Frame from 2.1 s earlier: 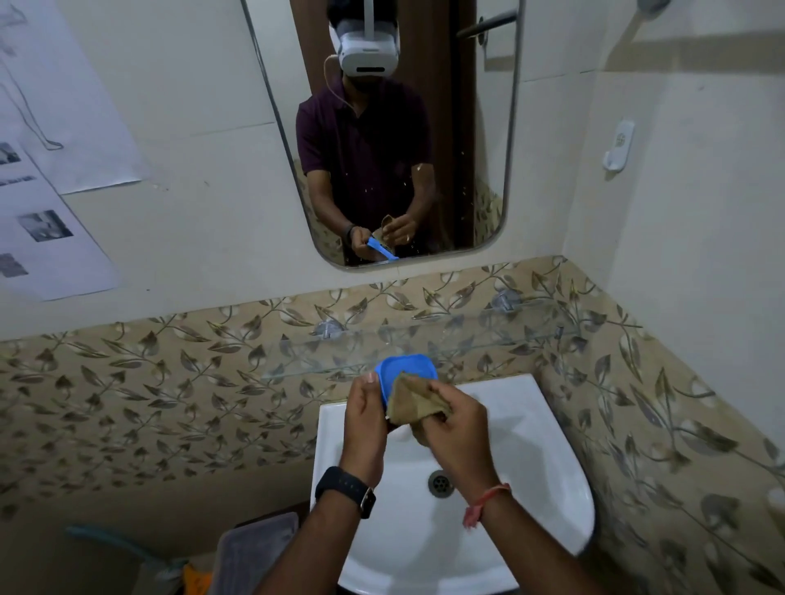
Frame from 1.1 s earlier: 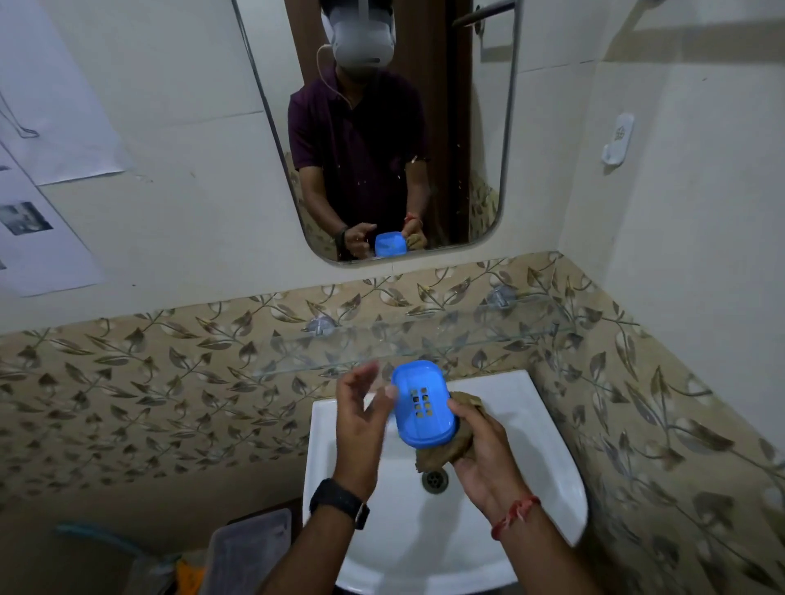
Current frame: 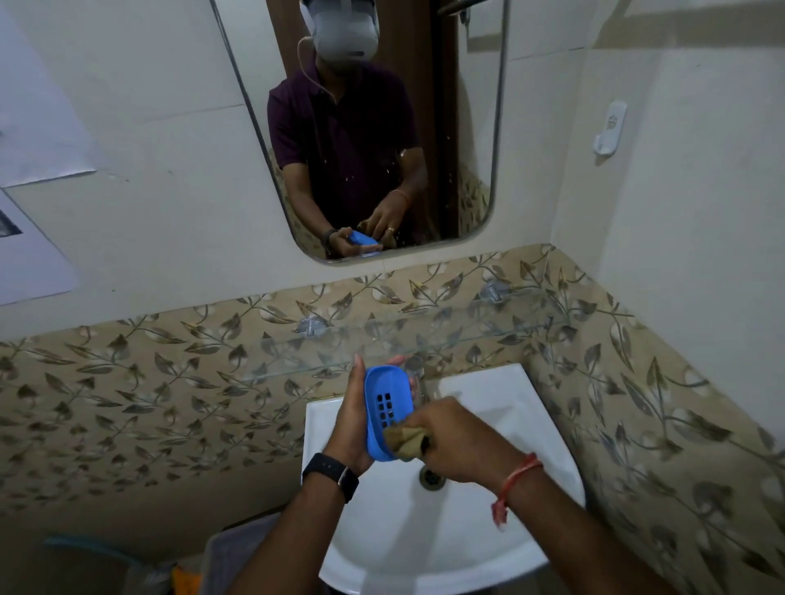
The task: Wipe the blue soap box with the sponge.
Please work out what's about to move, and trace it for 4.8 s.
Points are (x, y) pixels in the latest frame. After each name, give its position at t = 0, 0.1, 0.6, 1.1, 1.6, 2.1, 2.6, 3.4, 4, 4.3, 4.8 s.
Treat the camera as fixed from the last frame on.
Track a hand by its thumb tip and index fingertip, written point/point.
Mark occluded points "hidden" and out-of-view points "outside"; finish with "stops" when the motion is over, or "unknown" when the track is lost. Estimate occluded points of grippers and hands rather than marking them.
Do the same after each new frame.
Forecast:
blue soap box base: (389, 411) (389, 413) (385, 414) (399, 406) (409, 398) (372, 387) (354, 384) (371, 403) (370, 422) (378, 411) (377, 402)
olive-brown sponge cloth: (407, 440) (423, 415) (410, 447) (407, 435) (428, 426) (464, 395) (420, 446) (472, 495) (467, 428) (388, 435) (424, 426)
left hand: (361, 358)/(407, 365) (359, 359)/(405, 365) (367, 357)/(405, 364) (395, 355)/(422, 356) (403, 358)/(428, 356) (335, 337)/(380, 329) (319, 337)/(360, 330) (362, 356)/(378, 349) (351, 382)/(374, 375) (365, 370)/(384, 365) (364, 361)/(385, 356)
right hand: (422, 442)/(414, 457) (442, 425)/(434, 432) (424, 451)/(430, 459) (409, 435)/(401, 434) (417, 434)/(418, 440) (472, 416)/(464, 415) (425, 450)/(428, 453) (467, 501)/(458, 501) (457, 431)/(452, 422) (389, 438)/(379, 425) (430, 425)/(425, 424)

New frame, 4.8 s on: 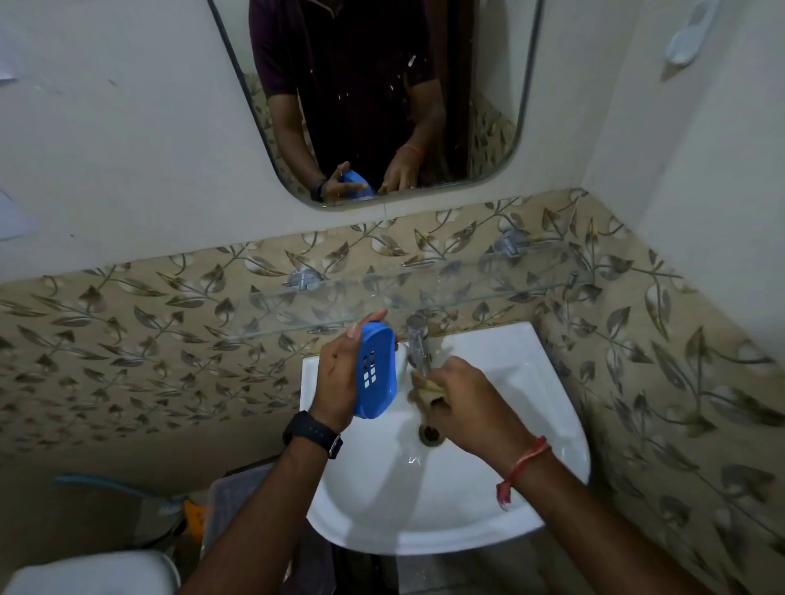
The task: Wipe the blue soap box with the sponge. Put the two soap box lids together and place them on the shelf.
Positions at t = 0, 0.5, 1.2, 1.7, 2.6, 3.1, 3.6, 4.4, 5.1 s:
blue soap box base: (375, 369) (366, 371) (363, 402) (372, 405) (335, 425) (331, 400) (351, 397) (363, 421) (375, 411)
white soap box lid with blue print: (391, 357) (391, 357) (391, 357) (391, 357) (394, 355) (376, 369) (372, 388) (383, 398) (379, 381)
olive-brown sponge cloth: (427, 394) (454, 432) (484, 333) (493, 341) stops
left hand: (361, 324)/(384, 317) (352, 323)/(374, 316) (337, 362)/(369, 353) (344, 368)/(376, 357) (311, 384)/(334, 374) (292, 361)/(327, 347) (328, 341)/(366, 332) (349, 348)/(399, 353) (357, 365)/(359, 346)
right hand: (433, 394)/(428, 392) (460, 428)/(469, 435) (494, 329)/(480, 329) (516, 338)/(518, 337) (385, 385)/(371, 368) (368, 392)/(357, 368) (357, 433)/(339, 404) (365, 450)/(346, 420) (407, 410)/(417, 389)

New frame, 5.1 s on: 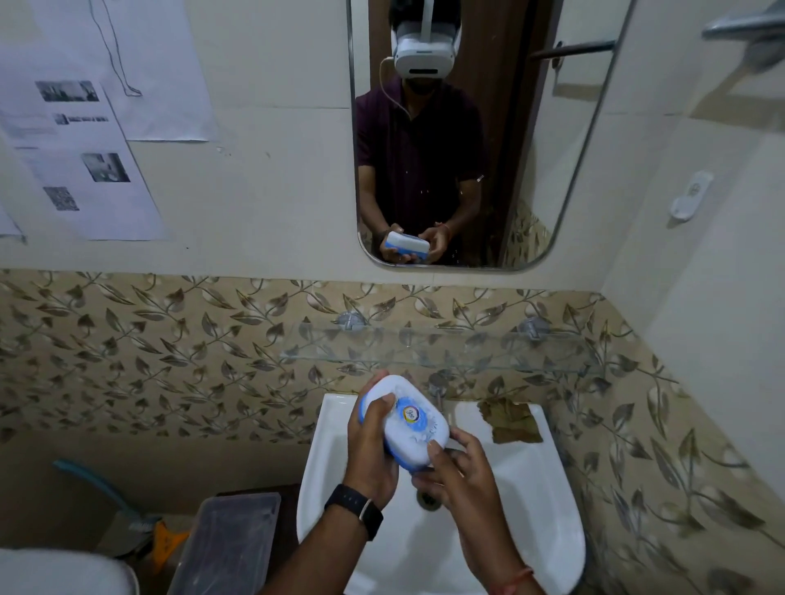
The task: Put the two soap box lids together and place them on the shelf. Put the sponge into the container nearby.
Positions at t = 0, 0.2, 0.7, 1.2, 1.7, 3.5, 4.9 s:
blue soap box base: (399, 442) (422, 431) (449, 359) (441, 345) (441, 345) (443, 343) hidden
white soap box lid with blue print: (406, 417) (424, 405) (450, 334) (442, 324) (443, 323) (442, 324) hidden
olive-brown sponge cloth: (509, 420) (509, 420) (509, 420) hidden hidden (457, 464) (234, 525)
left hand: (392, 398)/(393, 384) (412, 399)/(401, 377) (424, 343)/(421, 332) (422, 321)/(418, 315) (422, 319)/(418, 323) (443, 447)/(445, 431) unknown
right hand: (429, 445)/(440, 429) (456, 419)/(467, 406) (482, 332)/(482, 332) (452, 332)/(461, 327) (454, 330)/(461, 324) (503, 452)/(449, 462) (246, 518)/(249, 527)

